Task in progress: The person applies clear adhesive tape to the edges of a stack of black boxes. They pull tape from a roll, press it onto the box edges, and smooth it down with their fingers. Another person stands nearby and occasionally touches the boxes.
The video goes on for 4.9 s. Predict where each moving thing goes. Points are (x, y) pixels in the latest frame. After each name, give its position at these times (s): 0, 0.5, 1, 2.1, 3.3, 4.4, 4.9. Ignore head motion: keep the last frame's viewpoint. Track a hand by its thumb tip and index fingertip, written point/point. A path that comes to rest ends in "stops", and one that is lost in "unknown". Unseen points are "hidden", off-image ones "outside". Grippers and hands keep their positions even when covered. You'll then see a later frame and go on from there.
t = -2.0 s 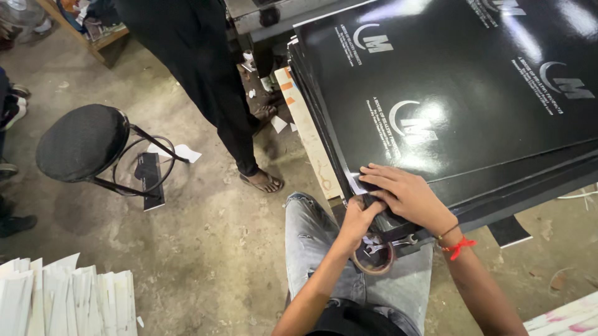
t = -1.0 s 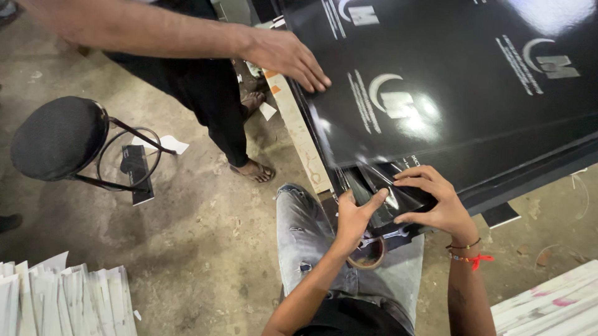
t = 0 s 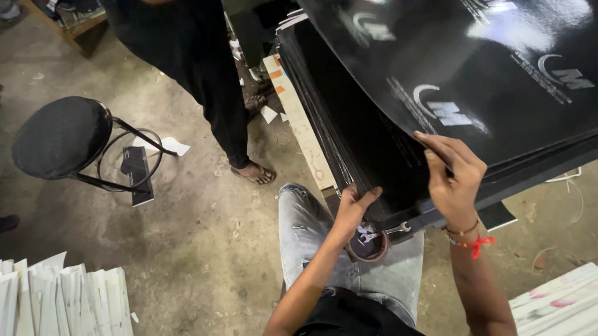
glossy black printed sheet: (462, 61) (439, 75) (445, 60) (445, 60) hidden hidden hidden
glossy black printed sheet: hidden hidden hidden (465, 130) (465, 73) (434, 38) (434, 38)
glossy black printed sheet: hidden hidden hidden hidden hidden (460, 154) (466, 71)
left hand: (377, 190)/(379, 190) (381, 196)/(381, 188) (388, 194)/(380, 182) (382, 195)/(384, 192) (391, 197)/(383, 183) (376, 195)/(381, 189) (379, 197)/(381, 191)
right hand: (430, 150)/(424, 134) (370, 183)/(359, 160) (407, 192)/(406, 178) (409, 190)/(406, 177) (406, 192)/(404, 172) (408, 205)/(390, 183) (422, 155)/(414, 137)

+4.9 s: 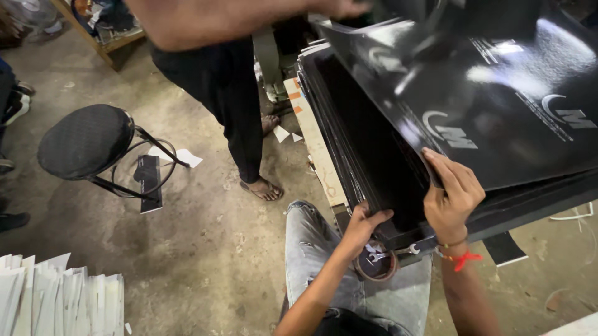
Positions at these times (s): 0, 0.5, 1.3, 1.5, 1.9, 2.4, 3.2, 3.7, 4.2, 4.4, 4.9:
glossy black printed sheet: (481, 98) (474, 96) (462, 86) (462, 86) (462, 86) (462, 86) hidden hidden hidden hidden hidden
glossy black printed sheet: hidden hidden (419, 207) (411, 202) (450, 178) (444, 129) (454, 103) (473, 99) (467, 88) stops
glossy black printed sheet: hidden hidden hidden hidden hidden hidden hidden hidden (422, 212) (472, 187) (478, 148)
left hand: (391, 213)/(392, 208) (391, 217)/(392, 208) (404, 212)/(398, 208) (402, 210)/(397, 206) (401, 206)/(397, 212) (400, 213)/(399, 206) (399, 215)/(397, 207) (396, 215)/(397, 211) (407, 217)/(403, 211) (408, 211)/(404, 208) (401, 212)/(400, 212)
right hand: (436, 170)/(430, 152) (375, 196)/(367, 180) (406, 226)/(417, 197) (408, 234)/(414, 196) (424, 209)/(423, 197) (421, 202)/(420, 193) (396, 202)/(382, 179) (384, 199)/(383, 174) (426, 201)/(430, 196) (416, 232)/(424, 207) (413, 242)/(422, 213)

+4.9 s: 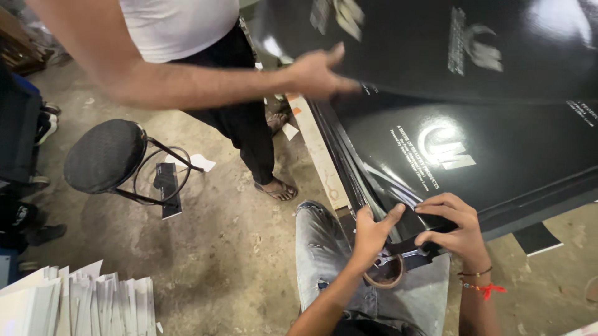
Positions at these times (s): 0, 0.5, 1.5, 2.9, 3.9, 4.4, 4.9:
glossy black printed sheet: (477, 135) (465, 92) (457, 95) hidden hidden hidden hidden
glossy black printed sheet: hidden hidden (410, 214) (445, 108) (433, 104) stops
glossy black printed sheet: hidden hidden hidden hidden (393, 213) (395, 209) (450, 174)
left hand: (399, 209)/(400, 208) (392, 208)/(396, 213) (400, 213)/(401, 210) (395, 214)/(397, 210) (393, 214)/(394, 210) (391, 214)/(390, 213) (387, 212)/(390, 213)
right hand: (414, 239)/(421, 207) (421, 200)/(418, 190) (408, 225)/(412, 201) (437, 178)/(433, 166) (400, 237)/(407, 205) (398, 239)/(408, 204) (411, 228)/(407, 208)

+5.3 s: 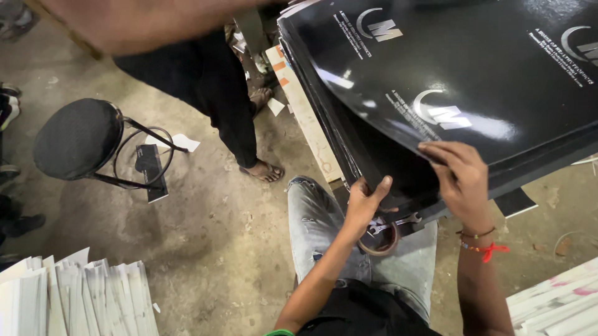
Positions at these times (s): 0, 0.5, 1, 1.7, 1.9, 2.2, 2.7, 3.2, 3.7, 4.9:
glossy black printed sheet: hidden hidden hidden (415, 169) (480, 145) (486, 142) (476, 76) (461, 67) (457, 49) (457, 49)
glossy black printed sheet: hidden hidden hidden hidden hidden hidden hidden hidden (403, 176) (471, 117)
left hand: (388, 178)/(388, 182) (387, 186)/(391, 183) (394, 190)/(394, 184) (394, 188)/(394, 186) (395, 188)/(395, 184) (393, 192)/(392, 182) (393, 195)/(391, 181) (396, 192)/(393, 178) stops
right hand: (436, 162)/(424, 146) (374, 170)/(362, 148) (405, 170)/(402, 161) (412, 201)/(414, 184) (415, 187)/(417, 177) (426, 168)/(417, 156) (402, 160)/(381, 138) (400, 170)/(397, 157) (407, 206)/(407, 173) (415, 189)/(413, 172)

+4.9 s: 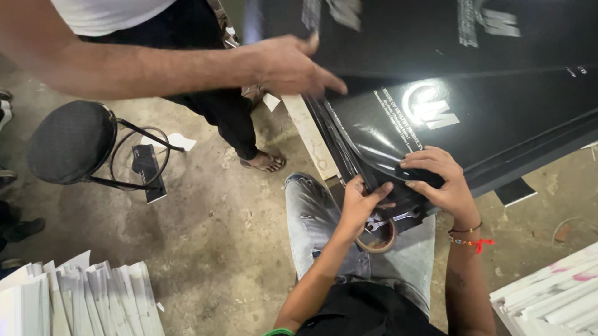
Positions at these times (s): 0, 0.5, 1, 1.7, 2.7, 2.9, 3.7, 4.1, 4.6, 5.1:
glossy black printed sheet: (462, 107) (453, 59) (452, 64) (455, 53) (417, 32) hidden hidden hidden hidden hidden
glossy black printed sheet: hidden hidden hidden hidden (461, 100) (453, 83) (447, 84) (434, 80) (411, 55) (411, 55)
glossy black printed sheet: hidden hidden hidden hidden hidden hidden hidden hidden (447, 128) (452, 103)
left hand: (389, 184)/(387, 176) (390, 182)/(387, 177) (386, 181)/(386, 175) (388, 188)/(384, 178) (386, 181)/(388, 177) (380, 176)/(384, 182) (383, 182)/(390, 180) (383, 187)/(389, 179) (387, 180)/(387, 178) (372, 170)/(386, 183)
right hand: (409, 182)/(406, 165) (428, 146)/(420, 128) (385, 154)/(372, 139) (379, 140)/(360, 124) (403, 204)/(403, 170) (401, 202)/(401, 167) (428, 166)/(408, 139) (364, 167)/(353, 142) (399, 196)/(396, 165) (416, 162)/(406, 155)

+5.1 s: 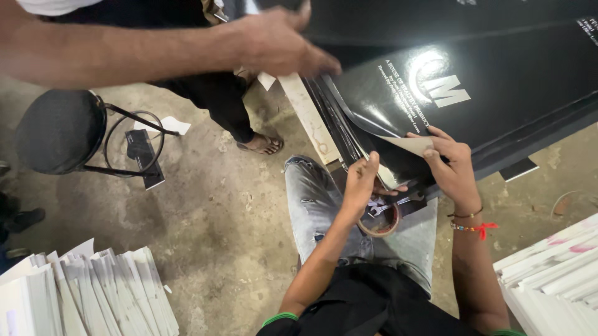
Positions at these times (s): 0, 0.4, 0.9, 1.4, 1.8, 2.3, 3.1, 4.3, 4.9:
glossy black printed sheet: (467, 84) (469, 47) (453, 53) (456, 59) (456, 59) (456, 59) hidden hidden hidden
glossy black printed sheet: hidden hidden hidden (409, 164) (412, 161) (483, 119) (454, 63) (463, 49) (463, 49)
glossy black printed sheet: hidden hidden hidden hidden hidden hidden hidden (399, 162) (470, 111)
left hand: (374, 156)/(388, 168) (382, 166)/(389, 165) (385, 167)/(391, 166) (392, 165)/(394, 163) (377, 156)/(394, 166) (382, 157)/(393, 166) (381, 167)/(386, 165) (389, 164)/(393, 167) (383, 160)/(389, 167)
right hand: (421, 147)/(411, 139) (441, 124)/(434, 111) (373, 153)/(368, 142) (413, 188)/(415, 165) (419, 169)/(417, 163) (424, 162)/(420, 163) (368, 152)/(363, 146) (404, 186)/(403, 162) (410, 175)/(405, 159)

